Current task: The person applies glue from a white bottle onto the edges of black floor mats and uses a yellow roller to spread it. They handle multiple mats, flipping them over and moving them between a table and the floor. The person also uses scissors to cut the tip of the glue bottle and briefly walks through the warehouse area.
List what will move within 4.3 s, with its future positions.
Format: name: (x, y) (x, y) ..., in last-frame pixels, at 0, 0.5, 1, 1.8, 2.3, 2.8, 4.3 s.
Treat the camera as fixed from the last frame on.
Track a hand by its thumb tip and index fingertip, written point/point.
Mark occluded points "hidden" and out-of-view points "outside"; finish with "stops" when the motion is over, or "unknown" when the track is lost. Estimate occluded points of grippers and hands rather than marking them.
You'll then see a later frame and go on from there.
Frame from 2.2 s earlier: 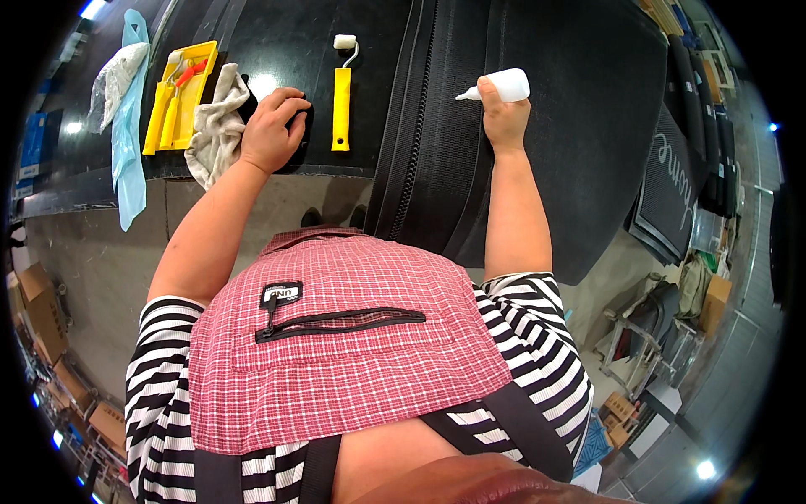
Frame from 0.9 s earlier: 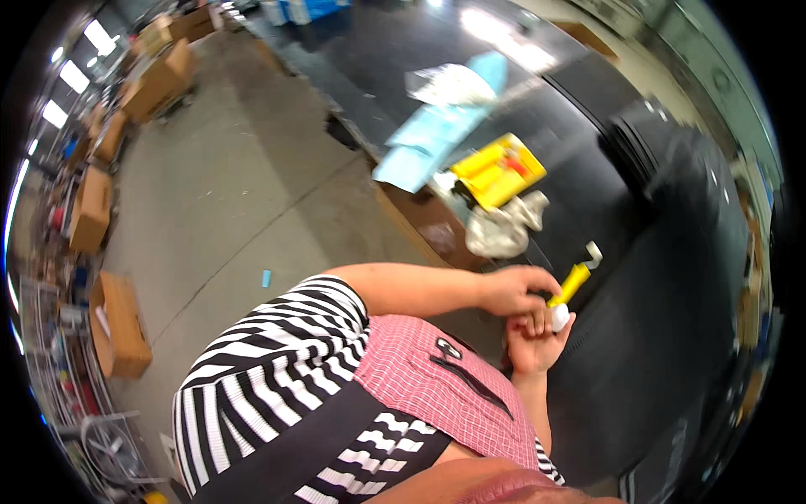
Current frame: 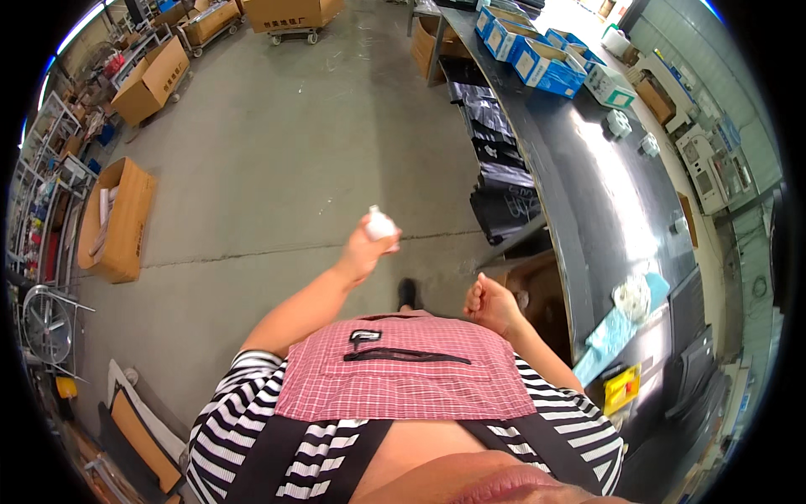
white glue bottle: (380, 226) (274, 192) (251, 70) (233, 59) (244, 13) (214, 31) outside
left hand: (390, 238)/(384, 222) (286, 190)/(277, 189) (258, 69)/(254, 70) (240, 56)/(236, 59) (247, 13)/(245, 13) (218, 30)/(215, 31) outside
right hand: (481, 273)/(479, 293) (353, 107)/(356, 112) (345, 72)/(345, 73) (291, 28)/(294, 29) (343, 47)/(345, 49) outside outside

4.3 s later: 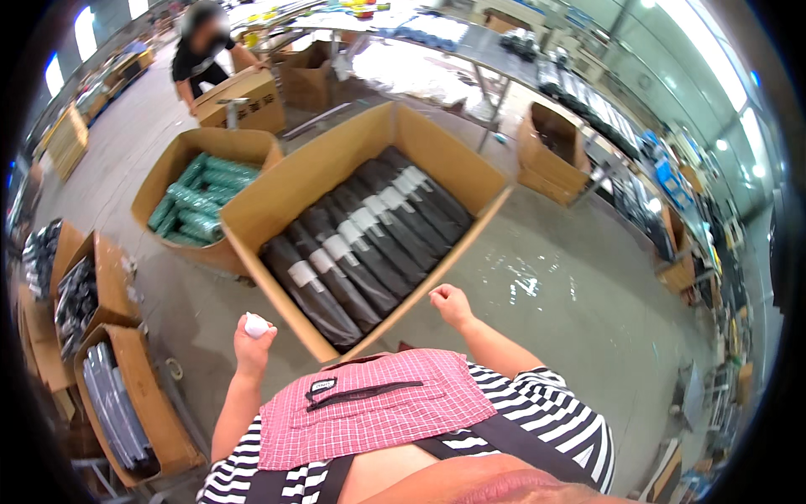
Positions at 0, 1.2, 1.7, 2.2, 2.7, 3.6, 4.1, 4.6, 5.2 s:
white glue bottle: (257, 326) (565, 133) (505, 100) (444, 61) (387, 33) (342, 25) stops
black scissors: hidden hidden hidden hidden hidden (372, 4) (372, 4) (372, 9) outside
left hand: (275, 328)/(264, 322) (572, 141)/(566, 135) (516, 103)/(508, 102) (452, 64)/(446, 63) (395, 34)/(390, 34) (348, 26)/(345, 25) stops
right hand: (429, 297)/(428, 299) (592, 263)/(590, 270) (562, 143)/(563, 145) (490, 71)/(488, 71) (431, 20)/(430, 20) (387, 27)/(389, 31) (370, 8)/(369, 9) (372, 13)/(376, 14) outside

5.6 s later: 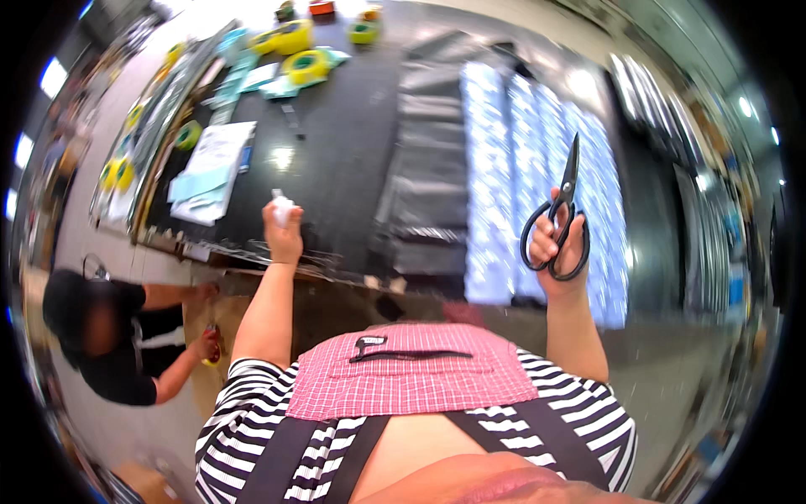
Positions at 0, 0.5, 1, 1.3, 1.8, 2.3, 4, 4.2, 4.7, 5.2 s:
white glue bottle: (282, 209) (591, 317) (672, 390) (676, 407) (687, 418) (695, 424) (710, 370) (710, 354) (716, 330) (724, 320)
black scissors: (562, 217) (646, 409) (662, 423) (664, 437) (673, 442) (680, 447) (686, 413) (697, 389) (722, 319) (728, 301)
left hand: (302, 209)/(288, 201) (588, 331)/(591, 314) (671, 401)/(669, 392) (674, 414)/(671, 411) (690, 419)/(682, 423) (696, 426)/(690, 427) (707, 375)/(710, 372) (707, 358)/(710, 355) (714, 335)/(716, 328) (723, 324)/(724, 318)
right hand: (587, 218)/(557, 193) (646, 410)/(658, 394) (652, 433)/(673, 421) (654, 443)/(673, 435) (665, 445)/(677, 443) (672, 449)/(683, 447) (690, 411)/(685, 409) (696, 389)/(696, 386) (717, 325)/(722, 318) (720, 307)/(722, 303)

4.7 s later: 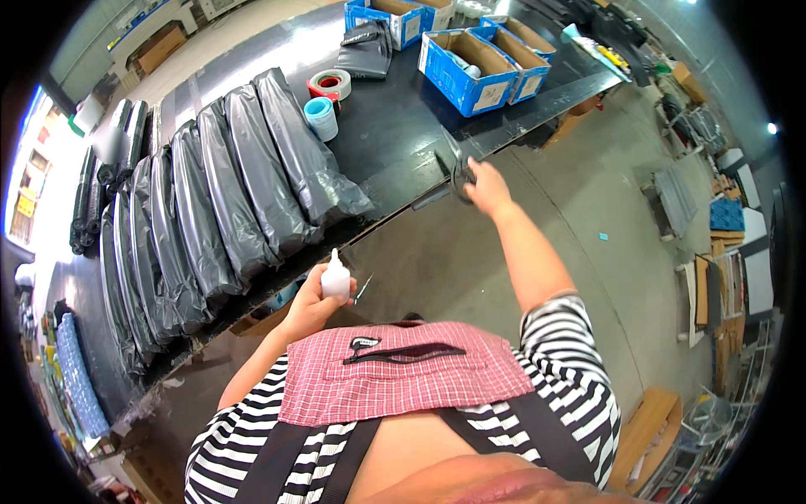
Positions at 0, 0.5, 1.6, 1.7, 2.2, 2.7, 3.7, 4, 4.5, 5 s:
white glue bottle: (335, 280) (436, 178) (648, 144) (651, 142) (683, 167) (685, 113) (634, 58) (620, 54) stops
black scissors: (461, 169) (451, 118) hidden hidden hidden hidden hidden hidden hidden hidden
left hand: (340, 296)/(341, 271) (441, 192)/(442, 172) (650, 148)/(648, 145) (652, 143)/(650, 142) (665, 134)/(666, 137) (651, 110)/(649, 111) (613, 67)/(612, 65) stops
right hand: (467, 188)/(472, 161) (456, 144)/(459, 130) (649, 152)/(646, 149) (651, 148)/(648, 146) (685, 169)/(681, 167) (688, 114)/(684, 114) (633, 57)/(632, 58) (620, 53)/(618, 54) stops

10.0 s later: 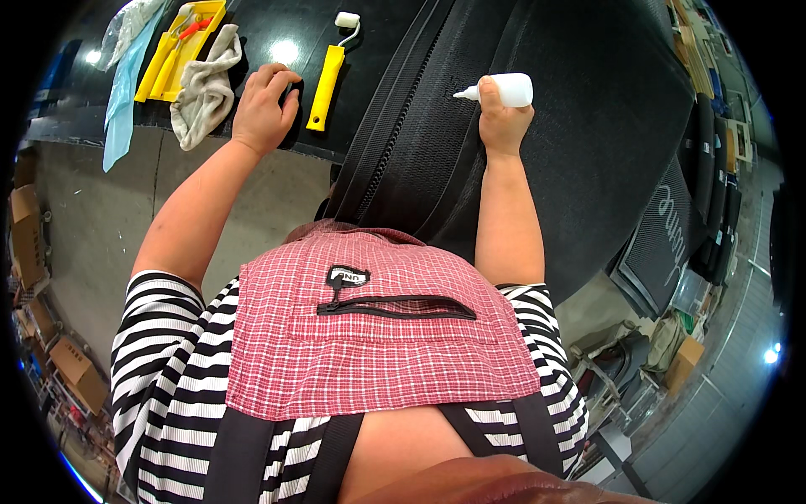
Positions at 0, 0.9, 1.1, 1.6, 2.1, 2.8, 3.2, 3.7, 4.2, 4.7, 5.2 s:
white glue bottle: (501, 91) (511, 87) (506, 85) (530, 98) (301, 58) (308, 50) (289, 37) (294, 54) (299, 67) (328, 74) (555, 117)
small white label: hidden hidden hidden hidden hidden hidden hidden hidden hidden (152, 33) (323, 92)
left hand: (292, 92)/(296, 79) (295, 91)/(299, 78) (296, 92)/(299, 78) (305, 100)/(309, 88) (156, 66)/(161, 62) (130, 49)/(132, 46) (124, 49)/(126, 46) (135, 51)/(134, 52) (127, 49)/(128, 50) (153, 47)/(149, 52) (317, 98)/(306, 96)
right hand: (484, 79)/(485, 82) (499, 73)/(494, 75) (492, 72)/(493, 77) (523, 80)/(518, 80) (322, 44)/(294, 69) (325, 36)/(300, 54) (305, 22)/(279, 46) (312, 38)/(284, 62) (317, 52)/(288, 73) (353, 64)/(314, 78) (560, 117)/(552, 108)

